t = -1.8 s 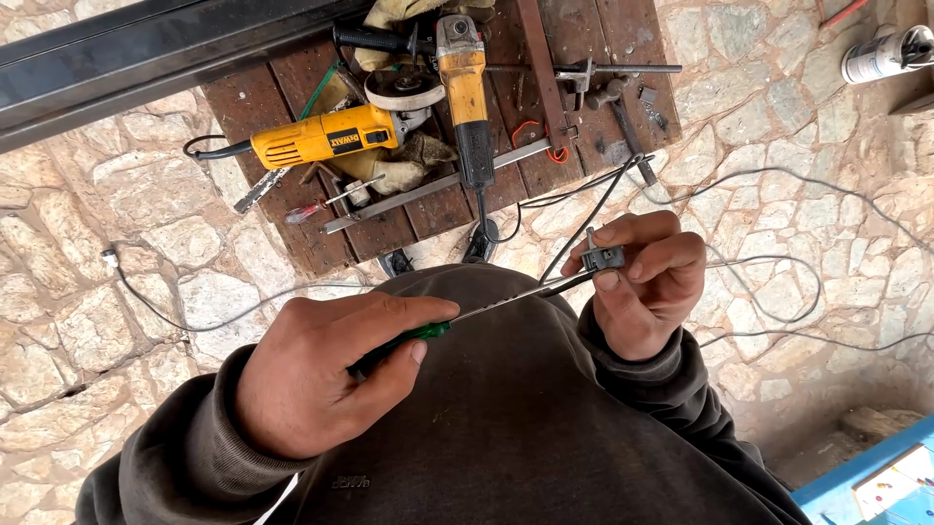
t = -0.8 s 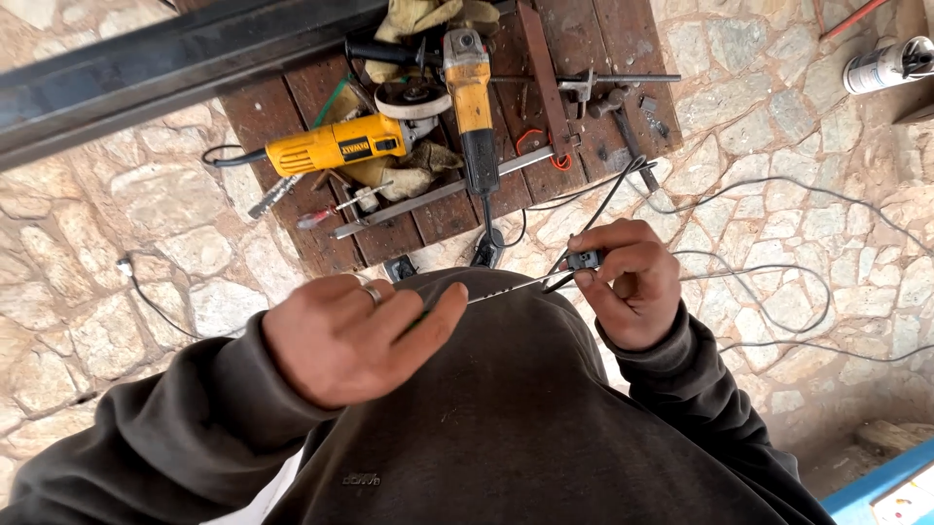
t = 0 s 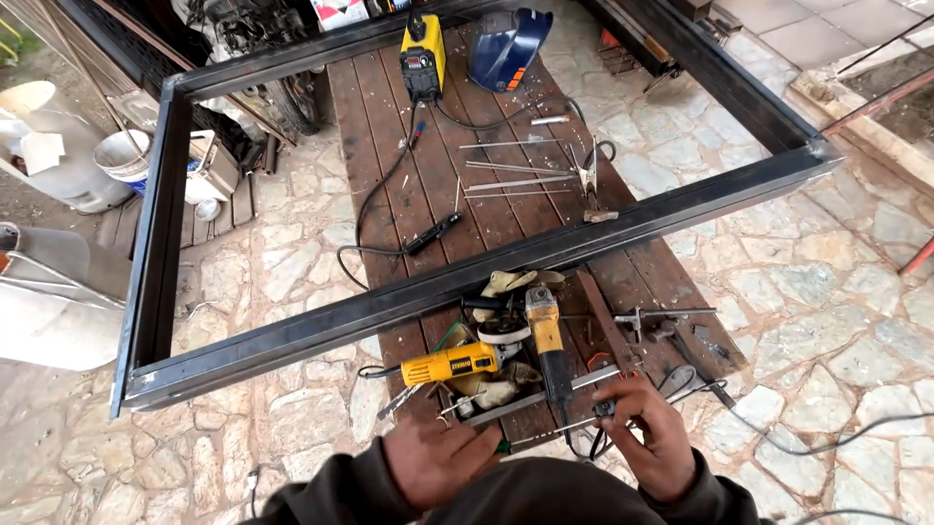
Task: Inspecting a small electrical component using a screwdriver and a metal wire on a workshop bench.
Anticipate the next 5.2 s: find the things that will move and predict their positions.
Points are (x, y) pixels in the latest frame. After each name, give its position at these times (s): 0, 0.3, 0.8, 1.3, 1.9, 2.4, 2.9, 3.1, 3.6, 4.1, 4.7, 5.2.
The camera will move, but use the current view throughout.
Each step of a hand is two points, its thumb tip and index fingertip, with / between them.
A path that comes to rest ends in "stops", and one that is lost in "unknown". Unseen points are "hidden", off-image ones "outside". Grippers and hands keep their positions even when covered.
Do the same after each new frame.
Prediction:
green-handled screwdriver: (511, 443) (494, 418) (501, 445) (505, 429) (502, 448) (526, 448) (551, 436) (519, 450) (524, 424) (541, 430) (555, 427) (487, 416)
small black electrical plug insert: (604, 408) (595, 398) (607, 420) (622, 421) (620, 427) (624, 431) (622, 434) (621, 436) (630, 433) (628, 433) (619, 434) (655, 407)
black power cord: (593, 449) (584, 437) (589, 447) (598, 443) (601, 456) (605, 463) (597, 454) (597, 460) (600, 454) (599, 455) (601, 468) (621, 440)
left hand: (489, 458)/(492, 436) (488, 439)/(491, 414) (480, 473)/(501, 437) (484, 433)/(516, 431) (492, 464)/(529, 433) (502, 463)/(543, 434) (515, 472)/(540, 444) (503, 478)/(542, 445) (529, 457)/(545, 412) (493, 457)/(522, 429) (519, 464)/(539, 424) (462, 439)/(473, 409)
right hand: (607, 418)/(619, 419) (597, 410)/(609, 408) (605, 433)/(625, 426) (621, 433)/(636, 427) (624, 437)/(639, 430) (627, 441)/(643, 433) (623, 444)/(638, 442) (623, 448)/(636, 443) (632, 442)/(648, 437) (629, 446)/(646, 439) (624, 444)/(635, 437) (663, 414)/(677, 395)

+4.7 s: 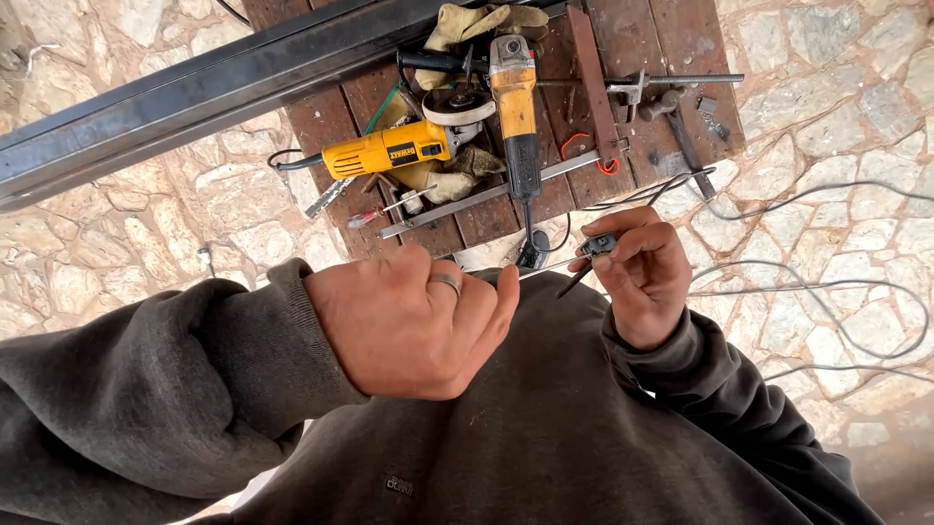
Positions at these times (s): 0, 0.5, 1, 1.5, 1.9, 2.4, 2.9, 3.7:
green-handled screwdriver: (525, 274) (433, 237) (404, 254) (399, 246) (409, 226) (370, 231) stops
small black electrical plug insert: (598, 245) (651, 213) (615, 214) (482, 250) (472, 248) (471, 254) (466, 271) (435, 240)
black power cord: (571, 283) (599, 250) (584, 257) (464, 244) (473, 278) (520, 198) (557, 238) (529, 204)
left hand: (473, 313)/(502, 263) (402, 263)/(414, 224) (394, 268)/(398, 253) (404, 247)/(393, 222) (416, 217)/(403, 190) (464, 266)/(493, 250) (469, 294)/(472, 257) (449, 245)/(465, 245)
right hand: (602, 255)/(619, 250) (659, 222)/(683, 198) (628, 224)/(628, 196) (495, 267)/(490, 213) (483, 267)/(478, 223) (485, 274)/(474, 216) (498, 285)/(503, 290) (448, 251)/(445, 248)

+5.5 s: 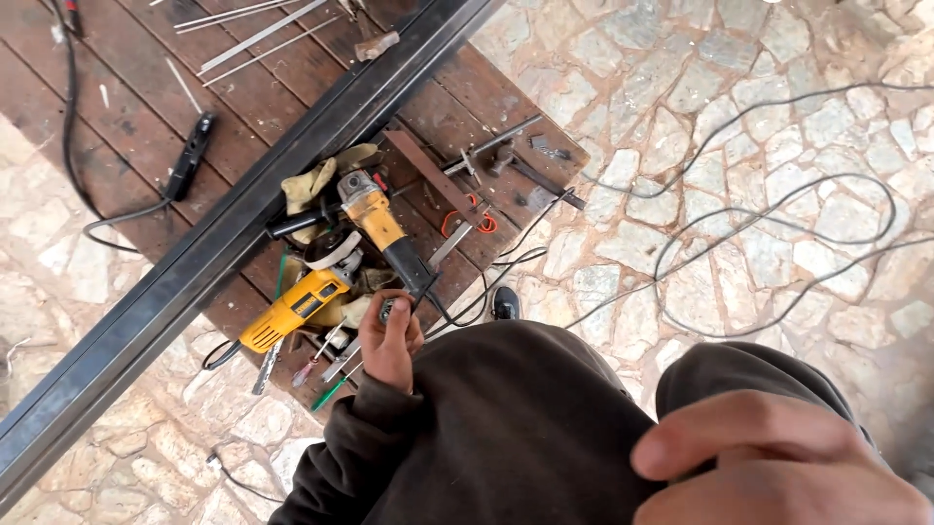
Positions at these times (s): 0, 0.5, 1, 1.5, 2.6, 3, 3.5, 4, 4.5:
small black electrical plug insert: (390, 309) (393, 312) (394, 311) (403, 309) (435, 304) (434, 302) stops
black power cord: (445, 316) (452, 319) (448, 317) (455, 314) (477, 307) (478, 304) (475, 299) (471, 312) (470, 315)
left hand: (398, 300)/(406, 303) (407, 302)/(415, 306) (406, 300)/(414, 303) (415, 304)/(422, 305) (457, 305)/(455, 301) (457, 303)/(455, 299) (453, 302)/(452, 296) stops

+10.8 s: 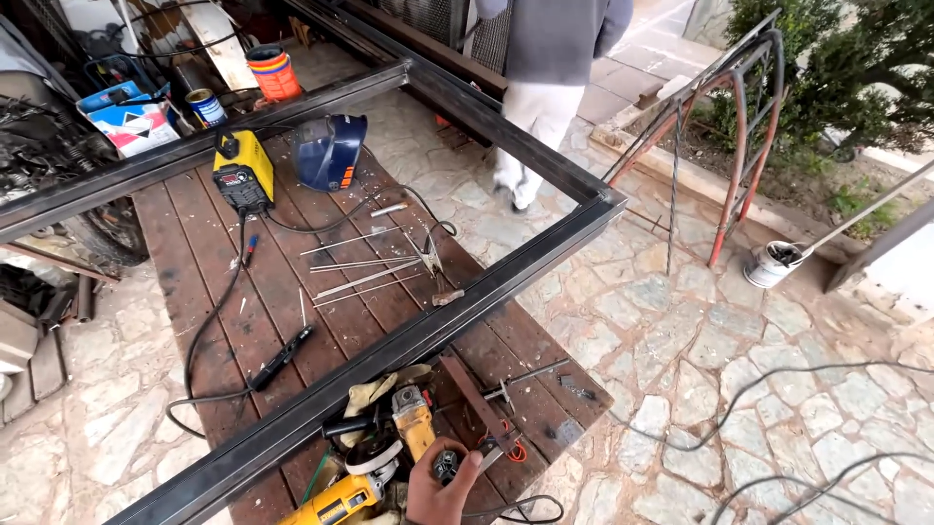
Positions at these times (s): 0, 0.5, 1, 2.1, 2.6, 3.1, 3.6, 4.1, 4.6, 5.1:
small black electrical plug insert: (447, 465) (433, 464) (427, 522) outside outside outside outside outside outside outside
black power cord: (504, 509) outside (461, 482) (437, 509) outside outside outside outside outside outside
left hand: (475, 454)/(467, 464) (464, 446)/(456, 439) (460, 502)/(456, 506) outside outside outside outside outside outside outside

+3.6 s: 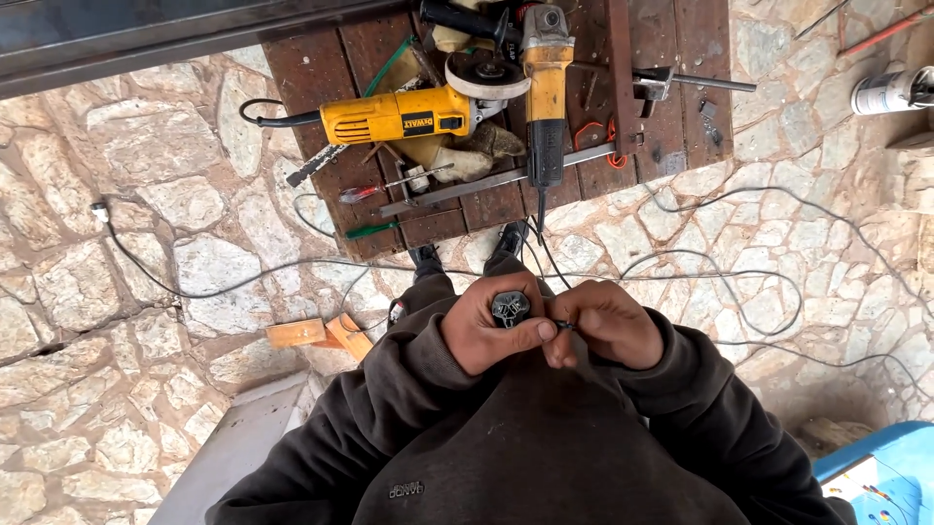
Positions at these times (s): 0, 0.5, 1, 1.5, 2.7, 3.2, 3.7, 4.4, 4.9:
small black electrical plug insert: (509, 308) (518, 317) (483, 301) (385, 294) (452, 251) (536, 252) (552, 245) (578, 255) (574, 244)
black power cord: (562, 324) (558, 303) (523, 291) (466, 249) (501, 244) (569, 267) (598, 249) (639, 261) (643, 254)
round plug cover: hidden hidden hidden hidden (563, 241) (606, 248) (616, 258) (662, 261) (694, 264)
left hand: (548, 327)/(536, 328) (553, 323)/(527, 310) (521, 310)/(512, 299) (422, 290)/(415, 284) (479, 248)/(460, 244) (563, 282)/(545, 262) (588, 252)/(581, 239) (621, 265)/(617, 254) (620, 257)/(613, 247)
right hand: (590, 314)/(562, 331) (572, 312)/(582, 337) (545, 286)/(540, 292) (479, 211)/(464, 216) (549, 237)/(542, 218) (587, 287)/(592, 271) (627, 272)/(635, 264) (663, 275)/(652, 263) (720, 270)/(710, 232)

